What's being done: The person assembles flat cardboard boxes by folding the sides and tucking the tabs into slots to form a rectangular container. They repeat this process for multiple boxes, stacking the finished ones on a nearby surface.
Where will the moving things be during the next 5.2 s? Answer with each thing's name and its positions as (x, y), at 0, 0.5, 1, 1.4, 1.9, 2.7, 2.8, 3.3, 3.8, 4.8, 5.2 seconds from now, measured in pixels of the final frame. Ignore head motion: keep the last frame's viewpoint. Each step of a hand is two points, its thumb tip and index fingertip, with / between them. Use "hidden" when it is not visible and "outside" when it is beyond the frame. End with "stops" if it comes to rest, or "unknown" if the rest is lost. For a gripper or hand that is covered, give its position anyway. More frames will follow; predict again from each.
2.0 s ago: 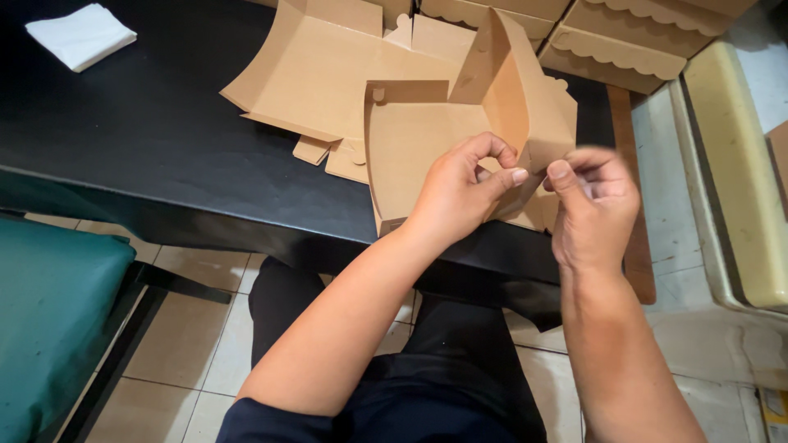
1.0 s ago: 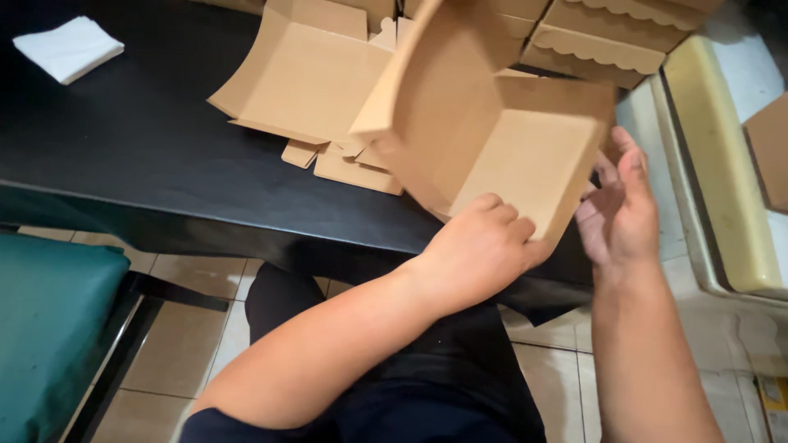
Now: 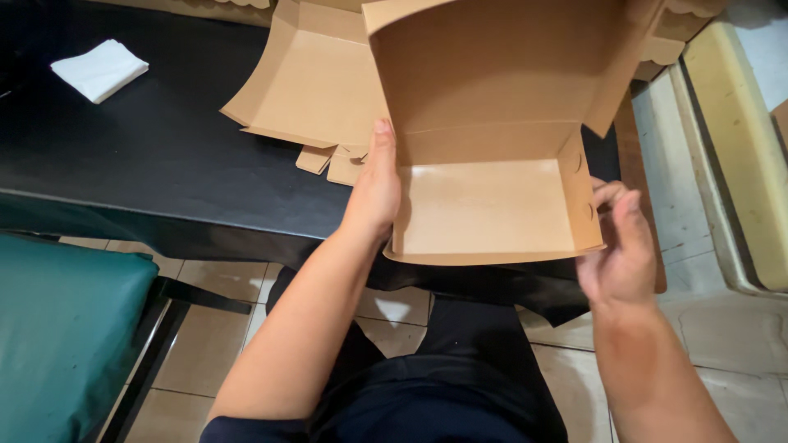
brown cardboard box with hinged lid: (492, 135) (527, 170) (514, 172) (508, 151) (517, 141) (503, 137) (503, 137) (502, 150) (494, 141) (500, 173) (488, 172)
left hand: (381, 125)/(403, 113) (438, 163)/(440, 138) (436, 148)/(442, 148) (419, 132)/(427, 136) (450, 142)/(445, 138) (437, 129)/(401, 102) (438, 132)/(404, 100) (461, 145)/(400, 94) (446, 121)/(390, 94) (438, 123)/(412, 112) (416, 119)/(391, 107)
right hand: (634, 195)/(600, 203) (600, 155)/(621, 117) (583, 150)/(580, 117) (585, 155)/(576, 130) (578, 127)/(561, 114) (567, 126)/(570, 98) (562, 131)/(568, 99) (550, 142)/(557, 98) (514, 156)/(530, 114) (492, 154)/(500, 139) (522, 148)/(531, 144)

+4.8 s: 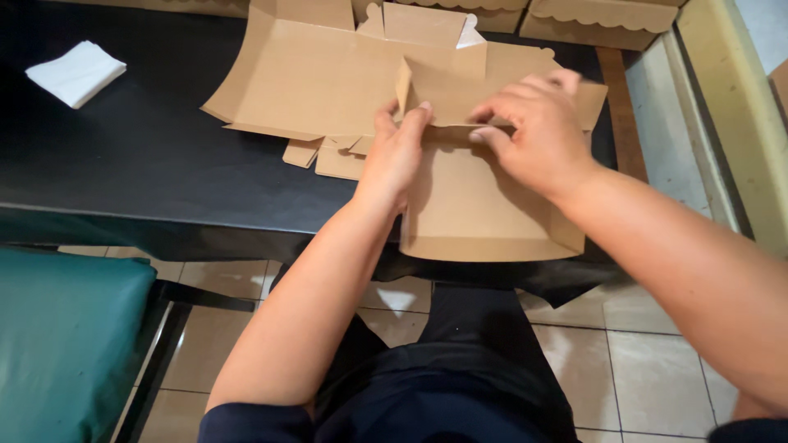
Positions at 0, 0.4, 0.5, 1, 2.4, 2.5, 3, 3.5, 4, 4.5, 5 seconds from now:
brown cardboard box with hinged lid: (486, 154) (474, 154) (473, 150) (473, 151) (473, 129) (475, 129) (472, 128) (476, 113) (477, 113) (480, 164) (468, 166)
left hand: (420, 106)/(394, 97) (396, 104)/(372, 93) (392, 102)/(371, 92) (393, 103)/(374, 94) (396, 104)/(381, 78) (410, 115)/(380, 77) (415, 114)/(391, 81) (381, 64)/(385, 44) (365, 119)/(388, 72) (377, 145)/(388, 121) (361, 218)/(332, 183)
right hand: (476, 135)/(484, 118) (507, 127)/(516, 122) (511, 131)/(520, 117) (514, 124)/(524, 116) (512, 142)/(523, 95) (513, 138)/(527, 87) (520, 119)/(523, 91) (586, 63)/(565, 72) (570, 112)/(558, 88) (543, 156)/(547, 129) (547, 234)/(545, 153)

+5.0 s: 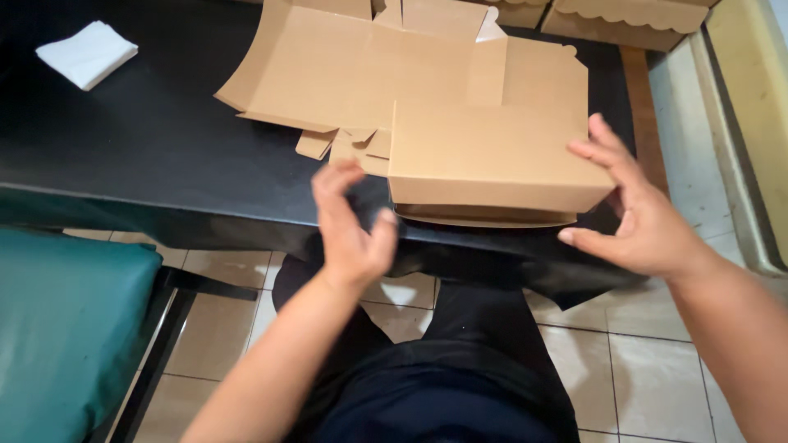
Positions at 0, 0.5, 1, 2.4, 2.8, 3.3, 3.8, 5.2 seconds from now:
brown cardboard box with hinged lid: (492, 160) (502, 161) (505, 151) (505, 95) (512, 92) (505, 90) (500, 90) (545, 182)
left hand: (382, 206)/(358, 168) (427, 189)/(408, 170) (421, 152)/(399, 148) (522, 192)/(528, 167) (519, 190)/(525, 166) (508, 185)/(496, 145) (498, 179)/(450, 116) (464, 176)/(453, 136)
right hand: (569, 233)/(574, 150) (564, 220)/(577, 162) (568, 213)/(577, 162) (539, 175)/(549, 144) (540, 175)/(550, 149) (538, 173)/(552, 135) (508, 189)/(543, 130) (629, 178)/(602, 163)

